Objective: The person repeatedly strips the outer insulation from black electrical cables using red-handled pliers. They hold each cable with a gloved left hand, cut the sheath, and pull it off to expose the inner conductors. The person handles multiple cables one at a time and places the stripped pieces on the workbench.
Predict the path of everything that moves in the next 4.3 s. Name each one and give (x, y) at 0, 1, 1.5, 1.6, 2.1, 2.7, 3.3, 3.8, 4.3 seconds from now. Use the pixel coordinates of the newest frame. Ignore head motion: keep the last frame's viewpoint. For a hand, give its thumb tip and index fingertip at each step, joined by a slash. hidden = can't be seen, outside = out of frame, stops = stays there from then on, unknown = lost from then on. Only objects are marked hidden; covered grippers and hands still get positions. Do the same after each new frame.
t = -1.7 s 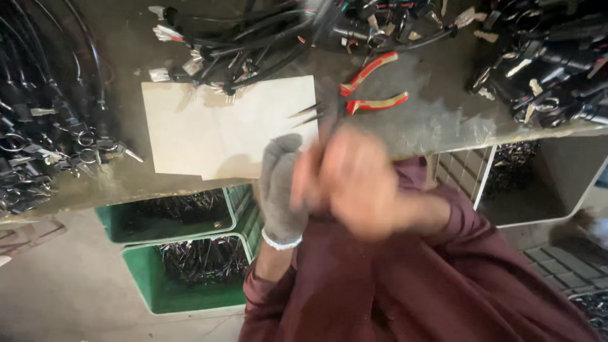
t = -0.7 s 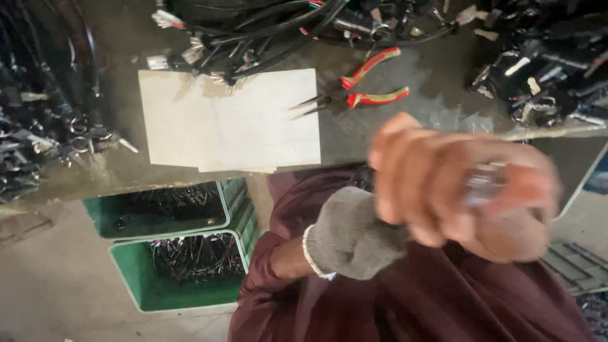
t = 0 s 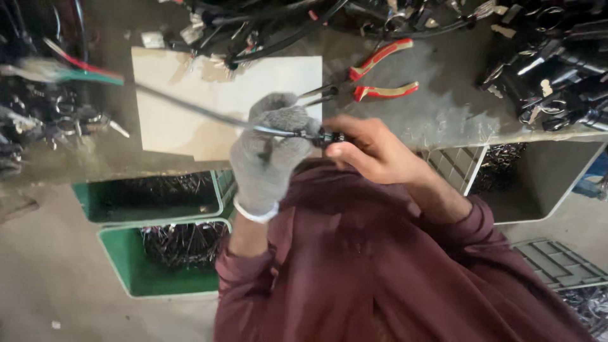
red-handled needle-nose pliers: (357, 85) (357, 85) (357, 85) (357, 85) (357, 85) (357, 85) (341, 166) (316, 147) (316, 149)
black cable with key switch: (233, 122) (248, 109) (292, 106) (296, 103) (243, 130) (238, 88) (323, 113) (342, 128) (311, 105)
left hand: (304, 135)/(295, 112) (312, 142)/(302, 117) (316, 155)/(325, 132) (321, 164)/(321, 134) (312, 194)/(316, 174) (258, 139)/(270, 130) (259, 178)/(268, 135) (285, 171)/(264, 118) (304, 170)/(263, 128)
right hand: (332, 153)/(321, 146) (323, 150)/(320, 123) (321, 157)/(323, 163) (321, 153)/(316, 157) (316, 191)/(309, 192) (307, 144)/(326, 86) (312, 168)/(301, 156) (286, 146)/(315, 129) (304, 151)/(307, 123)

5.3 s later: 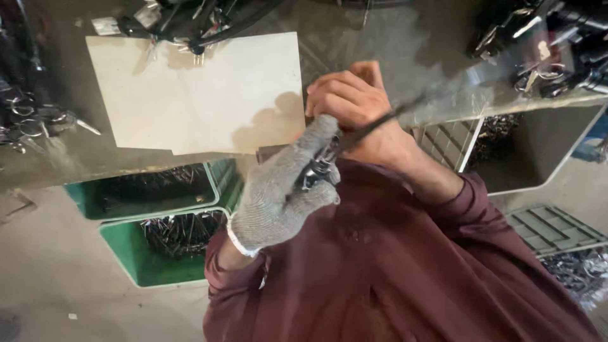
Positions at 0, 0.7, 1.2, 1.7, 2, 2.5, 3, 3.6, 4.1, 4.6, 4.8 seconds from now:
red-handled needle-nose pliers: (338, 139) (323, 129) (339, 108) stops
black cable with key switch: (385, 120) (330, 67) hidden hidden hidden hidden hidden hidden hidden hidden hidden
black cable with key switch: hidden hidden hidden (419, 57) (251, 119) (428, 201) (452, 161) (282, 138) (269, 157) (258, 165) (252, 161)
left hand: (336, 185)/(317, 118) (309, 136)/(263, 95) (210, 117)/(114, 113) (292, 151)/(281, 116) (282, 157)/(302, 160) (425, 239)/(414, 207) (408, 200)/(405, 190) (316, 143)/(311, 124) (313, 151)/(309, 134) (315, 147)/(288, 139) (319, 142)/(298, 130)

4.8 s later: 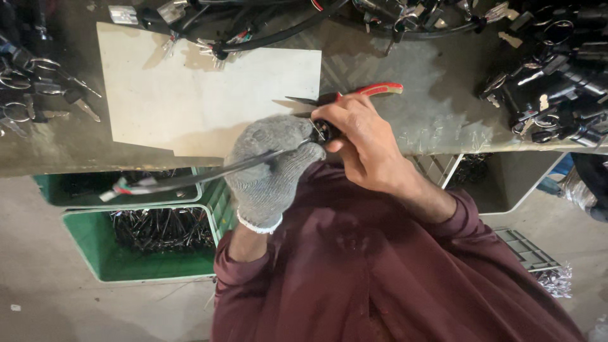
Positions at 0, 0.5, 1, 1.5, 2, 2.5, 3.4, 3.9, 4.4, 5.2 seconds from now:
red-handled needle-nose pliers: (340, 99) (340, 99) (340, 99) (340, 99) (340, 99) (340, 99) (340, 99) (339, 115) (419, 116) (349, 134)
black cable with key switch: (242, 166) (250, 138) (236, 99) (236, 148) (225, 111) (362, 73) (394, 65) (333, 100) (360, 97) (340, 80)
left hand: (320, 152)/(299, 137) (325, 145)/(301, 123) (326, 146)/(321, 115) (325, 186)/(323, 148) (327, 146)/(330, 132) (334, 175)/(329, 127) (329, 147)/(322, 121) (299, 161)/(298, 155) (337, 171)/(317, 132) (341, 164)/(304, 108)
right hand: (330, 137)/(322, 112) (332, 145)/(328, 116) (333, 142)/(323, 139) (325, 169)/(347, 164) (334, 139)/(320, 107) (356, 115)/(339, 111) (341, 123)/(338, 118) (326, 151)/(357, 97) (363, 127)/(380, 92) (333, 143)/(340, 119)

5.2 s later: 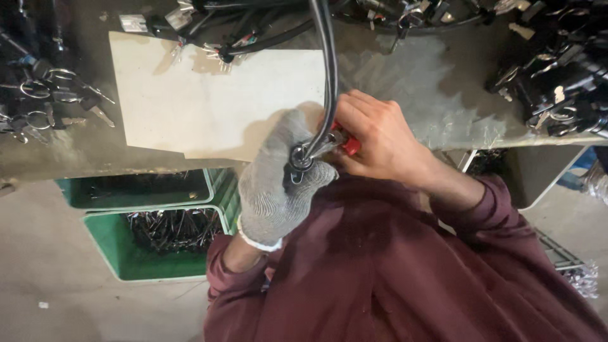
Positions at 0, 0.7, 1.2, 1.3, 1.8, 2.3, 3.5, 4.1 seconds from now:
red-handled needle-nose pliers: (342, 140) (349, 133) (342, 140) (352, 149) (345, 137) (363, 146) (363, 80) (363, 80)
black cable with key switch: (331, 85) (354, 73) (376, 81) (420, 104) (372, 77) (437, 117) hidden hidden
left hand: (334, 171)/(293, 115) (316, 142)/(290, 115) (340, 173)/(309, 113) (346, 191)/(335, 126) (333, 153)/(305, 96) (346, 197)/(352, 129) (353, 113)/(329, 65) (409, 150)/(412, 146)
right hand: (327, 149)/(334, 124) (348, 141)/(357, 116) (323, 131)/(340, 118) (331, 135)/(340, 124) (342, 149)/(345, 123) (338, 145)/(344, 122) outside (554, 43)/(490, 66)

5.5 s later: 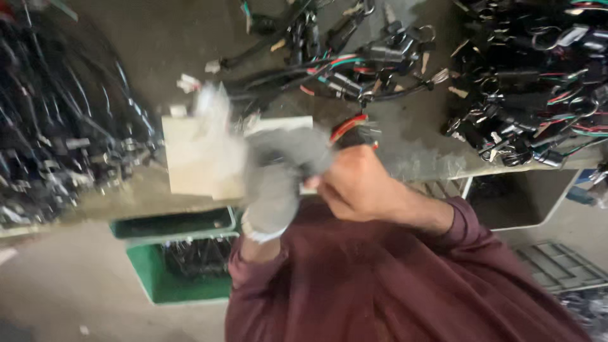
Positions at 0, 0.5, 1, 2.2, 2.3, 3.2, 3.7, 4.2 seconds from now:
black cable with key switch: (299, 171) (443, 202) (274, 88) (246, 144) (245, 142) (274, 127) (255, 161) (258, 89)
left hand: (302, 171)/(299, 160) (407, 226)/(418, 212) (271, 140)/(301, 123) (327, 154)/(317, 130) (327, 153)/(316, 130) (341, 158)/(341, 118) (333, 181)/(332, 174) (287, 144)/(292, 122)
right hand: (305, 179)/(312, 169) outside/(555, 192) (322, 138)/(332, 80) (332, 154)/(327, 129) (333, 154)/(326, 129) (337, 154)/(327, 151) (335, 185)/(324, 191) (321, 193)/(332, 128)

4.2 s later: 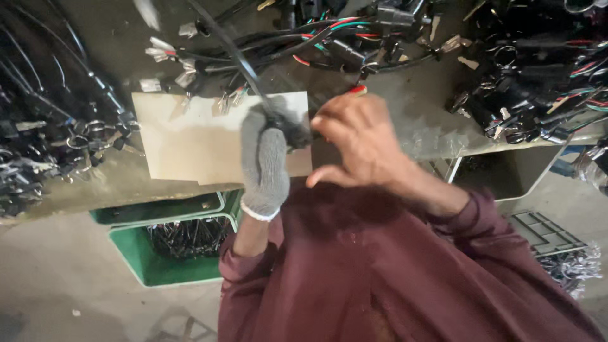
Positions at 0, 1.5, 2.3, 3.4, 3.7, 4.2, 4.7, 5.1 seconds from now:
red-handled needle-nose pliers: (351, 95) (318, 146) (325, 149) (335, 156) (312, 143) (341, 135) stops
black cable with key switch: (245, 71) (307, 107) (292, 103) (342, 116) (277, 88) hidden hidden hidden
black cable with key switch: hidden hidden hidden hidden hidden hidden (411, 54) (373, 101)
bunch of black cables with connectors: (257, 49) (257, 49) (257, 49) (257, 49) (257, 49) (258, 47) outside outside
left hand: (277, 130)/(282, 106) (277, 173)/(271, 136) (316, 168)/(269, 133) (319, 189)/(305, 134) (273, 153)/(242, 124) (267, 90)/(241, 26) (338, 104)/(252, 41) (302, 128)/(315, 115)
right hand: (313, 179)/(324, 113) (323, 151)/(312, 127) (321, 158)/(327, 131) (318, 156)/(315, 135) (304, 146)/(314, 118) (307, 32)/(301, 17) outside (374, 142)/(348, 152)

